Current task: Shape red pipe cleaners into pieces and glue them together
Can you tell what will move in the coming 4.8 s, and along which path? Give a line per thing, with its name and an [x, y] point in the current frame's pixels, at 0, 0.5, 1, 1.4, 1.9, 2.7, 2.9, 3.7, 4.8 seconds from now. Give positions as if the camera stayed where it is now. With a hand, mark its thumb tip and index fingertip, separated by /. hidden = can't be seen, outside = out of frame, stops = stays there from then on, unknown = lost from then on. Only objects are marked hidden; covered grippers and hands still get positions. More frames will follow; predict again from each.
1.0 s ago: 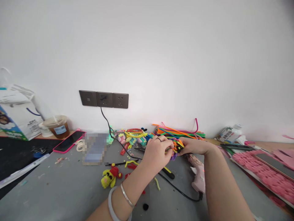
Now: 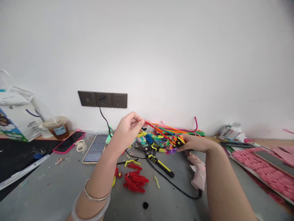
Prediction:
large multicolored pipe cleaner bundle: [176, 144] [178, 144] [180, 143] [179, 143] [177, 144] [169, 144] [177, 144] stops
orange and green pipe cleaner bundle: [179, 131] [179, 131] [179, 131] [179, 131] [179, 131] [179, 131] [178, 131] [172, 130] [180, 131]
single red pipe cleaner: [157, 130] [133, 105] [131, 129] [141, 138] [131, 165] [126, 163] stops
left hand: [146, 120]/[143, 124] [107, 104]/[104, 107] [112, 114]/[107, 111] [109, 114]/[108, 111] [104, 137]/[104, 139] [162, 151]/[164, 142] [160, 149]/[162, 142] [160, 153]/[162, 146] [171, 150]/[169, 143]
right hand: [176, 152]/[172, 149] [178, 152]/[173, 149] [179, 151]/[173, 148] [178, 150]/[174, 148] [177, 151]/[172, 148] [167, 150]/[164, 143] [168, 133]/[168, 130] [172, 135]/[166, 129] [173, 136]/[171, 131]

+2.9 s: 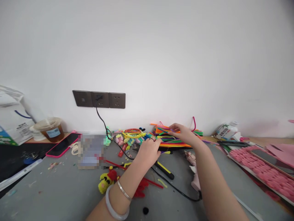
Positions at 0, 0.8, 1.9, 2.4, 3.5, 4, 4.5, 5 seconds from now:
left hand: [159, 151]/[161, 143] [159, 154]/[161, 147] [171, 152]/[169, 144] [171, 150]/[168, 144] [171, 152]/[171, 143] [167, 142]/[169, 142] [167, 143]/[167, 144] [158, 132]/[160, 137]
right hand: [167, 134]/[167, 131] [171, 136]/[165, 129] [172, 136]/[170, 132] [171, 137]/[170, 132] [171, 138]/[169, 133] [171, 138]/[169, 133] [172, 136]/[170, 131] [173, 133]/[172, 129]

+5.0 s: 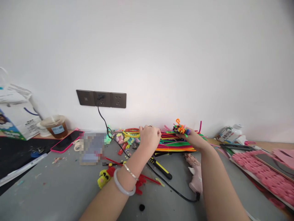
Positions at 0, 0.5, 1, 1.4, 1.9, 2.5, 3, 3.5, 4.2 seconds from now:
orange and green pipe cleaner bundle: [182, 130] [182, 130] [181, 130] [182, 129] [186, 128] [187, 127] [188, 127] [187, 127] [185, 128]
single red pipe cleaner: [169, 136] [124, 105] [127, 167] [143, 171] stops
left hand: [158, 132]/[159, 137] [95, 125]/[94, 131] [96, 153]/[95, 153] [144, 137]/[147, 139] [163, 138]/[161, 138] [171, 136]/[168, 138] [171, 135]/[171, 137] [171, 133]/[175, 134] [167, 134]/[167, 135]

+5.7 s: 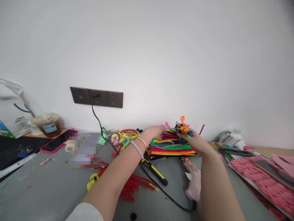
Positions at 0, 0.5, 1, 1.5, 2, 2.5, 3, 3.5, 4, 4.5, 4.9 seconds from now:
orange and green pipe cleaner bundle: [184, 129] [183, 129] [182, 130] [182, 129] [178, 128] [179, 127] [178, 137] stops
bunch of three red pipe cleaners: hidden hidden hidden hidden [162, 127] [153, 123] [134, 113] [146, 127] [150, 125] [137, 87] [144, 100]
orange pipe cleaner: hidden hidden hidden hidden [161, 129] [151, 123] [132, 110] [143, 124] [188, 112] [186, 122] [170, 133]
left hand: [160, 139]/[160, 139] [161, 138]/[159, 137] [159, 139]/[161, 137] [164, 135]/[160, 135] [159, 128]/[161, 131] [135, 118]/[132, 124] [121, 114]/[116, 120] [138, 127]/[131, 137] [130, 125]/[123, 135] [114, 105]/[109, 117] [124, 113]/[119, 124]
right hand: [174, 132]/[174, 127] [174, 132]/[173, 127] [173, 133]/[173, 127] [173, 133]/[173, 128] [171, 132]/[170, 126] [172, 130]/[171, 124] [163, 144]/[160, 133] [146, 127]/[141, 122] [183, 112]/[172, 109] [181, 122]/[174, 121] [170, 124]/[166, 124]

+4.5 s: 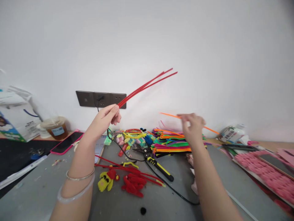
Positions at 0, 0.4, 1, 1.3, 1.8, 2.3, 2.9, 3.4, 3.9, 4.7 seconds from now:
large multicolored pipe cleaner bundle: [177, 148] [177, 148] [177, 148] [177, 148] [177, 148] [174, 146] [171, 147] [164, 145] [166, 145] [164, 146]
bunch of three red pipe cleaners: [142, 88] [149, 100] [162, 125] [160, 123] [152, 125] [169, 135] [178, 134] [177, 132] [174, 136] [170, 135]
orange pipe cleaner: [189, 120] [174, 131] hidden hidden hidden hidden hidden hidden hidden hidden
yellow pipe cleaner: hidden hidden hidden hidden hidden hidden hidden [160, 147] [162, 147] [157, 141]
left hand: [120, 107]/[116, 118] [129, 113]/[125, 125] [147, 140]/[142, 145] [149, 131]/[145, 137] [149, 135]/[147, 137] [160, 150]/[159, 152] [157, 146]/[157, 145] [153, 142]/[153, 144] [157, 146]/[155, 147] [146, 136]/[143, 137]
right hand: [184, 119]/[178, 119] [174, 122]/[170, 122] [158, 120]/[154, 128] [158, 123]/[157, 128] [167, 125]/[165, 126] [168, 153]/[166, 154] [170, 150]/[167, 148] [170, 151]/[165, 148] [170, 151]/[167, 150] [171, 149]/[168, 145]

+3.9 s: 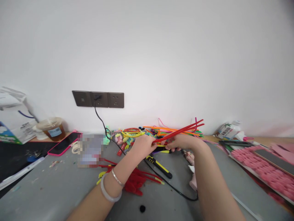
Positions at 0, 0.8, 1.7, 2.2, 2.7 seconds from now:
bunch of three red pipe cleaners: [172, 134] [168, 133] [163, 139] [172, 140] [130, 120]
yellow pipe cleaner: [160, 145] [155, 140] [152, 150] [158, 146] [130, 118]
left hand: [155, 144]/[153, 145] [144, 134]/[141, 136] [143, 142]/[136, 144] [154, 149]/[150, 152] [117, 130]/[110, 136]

